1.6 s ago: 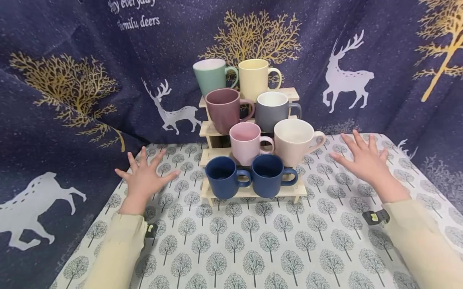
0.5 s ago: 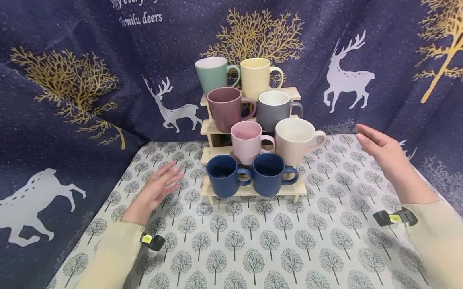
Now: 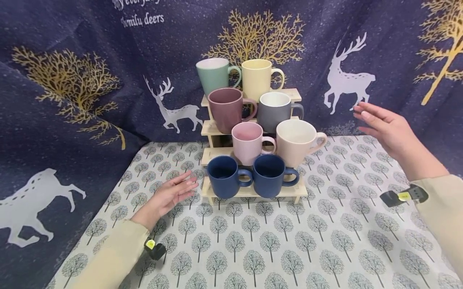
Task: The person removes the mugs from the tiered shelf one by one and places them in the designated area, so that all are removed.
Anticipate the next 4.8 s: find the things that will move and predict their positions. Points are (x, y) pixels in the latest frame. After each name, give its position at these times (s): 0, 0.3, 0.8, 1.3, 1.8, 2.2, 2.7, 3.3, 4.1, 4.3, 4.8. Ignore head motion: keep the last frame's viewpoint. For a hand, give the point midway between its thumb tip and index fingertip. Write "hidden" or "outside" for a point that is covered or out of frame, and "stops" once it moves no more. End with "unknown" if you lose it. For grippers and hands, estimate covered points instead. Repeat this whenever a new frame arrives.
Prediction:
left hand: (189, 177) (195, 183) (201, 185) stops
right hand: (361, 109) (354, 95) (338, 82) (321, 76) (298, 66) (289, 61) (284, 66) (276, 74) (276, 73) (278, 71) (283, 69)

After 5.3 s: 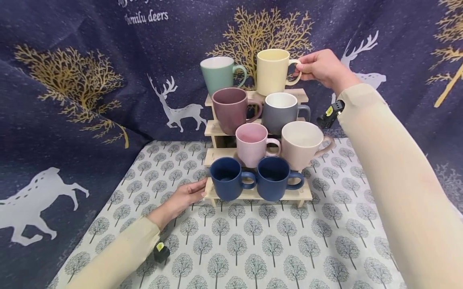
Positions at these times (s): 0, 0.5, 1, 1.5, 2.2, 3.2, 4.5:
pale yellow mug: (273, 71) (278, 68) (287, 67) (295, 68) (314, 71) (346, 78) (369, 114)
right hand: (294, 65) (301, 61) (311, 61) (320, 61) (341, 65) (377, 73) (397, 116)

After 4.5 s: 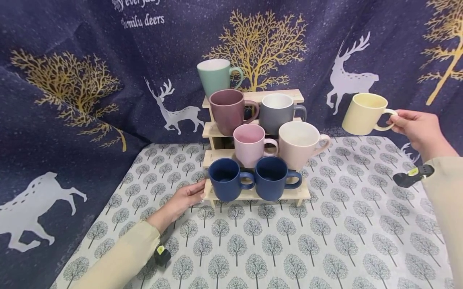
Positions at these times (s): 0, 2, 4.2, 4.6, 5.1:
pale yellow mug: (364, 113) (361, 141) hidden (348, 147) (348, 147)
right hand: (390, 114) (375, 148) unknown

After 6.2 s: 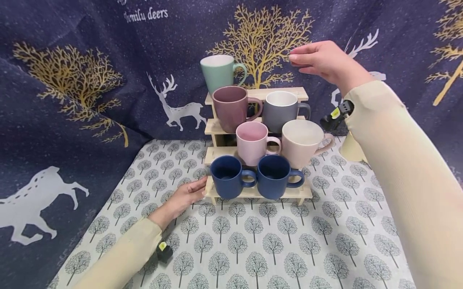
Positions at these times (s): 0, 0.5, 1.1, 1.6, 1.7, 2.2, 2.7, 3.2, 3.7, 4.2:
right hand: (290, 54) (272, 51) (258, 49) (245, 54) (244, 55) (240, 64) stops

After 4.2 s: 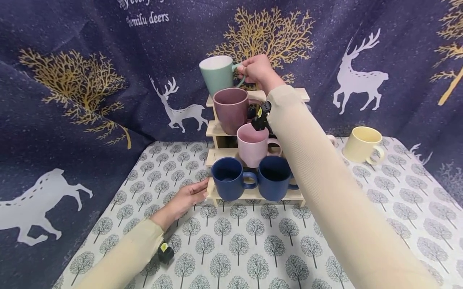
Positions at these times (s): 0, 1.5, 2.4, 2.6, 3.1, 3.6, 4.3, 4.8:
green mug with white interior: (218, 75) (218, 57) (241, 45) (248, 45) (268, 46) (294, 51) (325, 70) (348, 83)
right hand: (237, 66) (240, 47) (264, 33) (272, 33) (295, 34) (324, 40) (359, 63) (383, 79)

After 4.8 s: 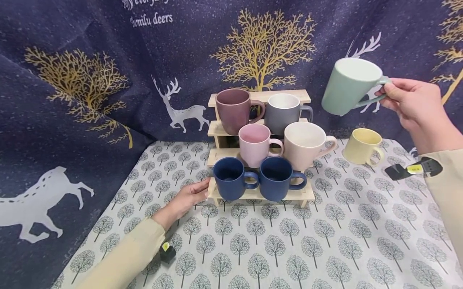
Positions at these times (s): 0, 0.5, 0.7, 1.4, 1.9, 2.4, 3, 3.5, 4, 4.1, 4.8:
green mug with white interior: (349, 86) (362, 107) (359, 115) (336, 139) (330, 145) (327, 148) stops
right hand: (384, 82) (393, 108) (388, 118) (360, 144) (349, 149) (342, 151) (341, 152) unknown

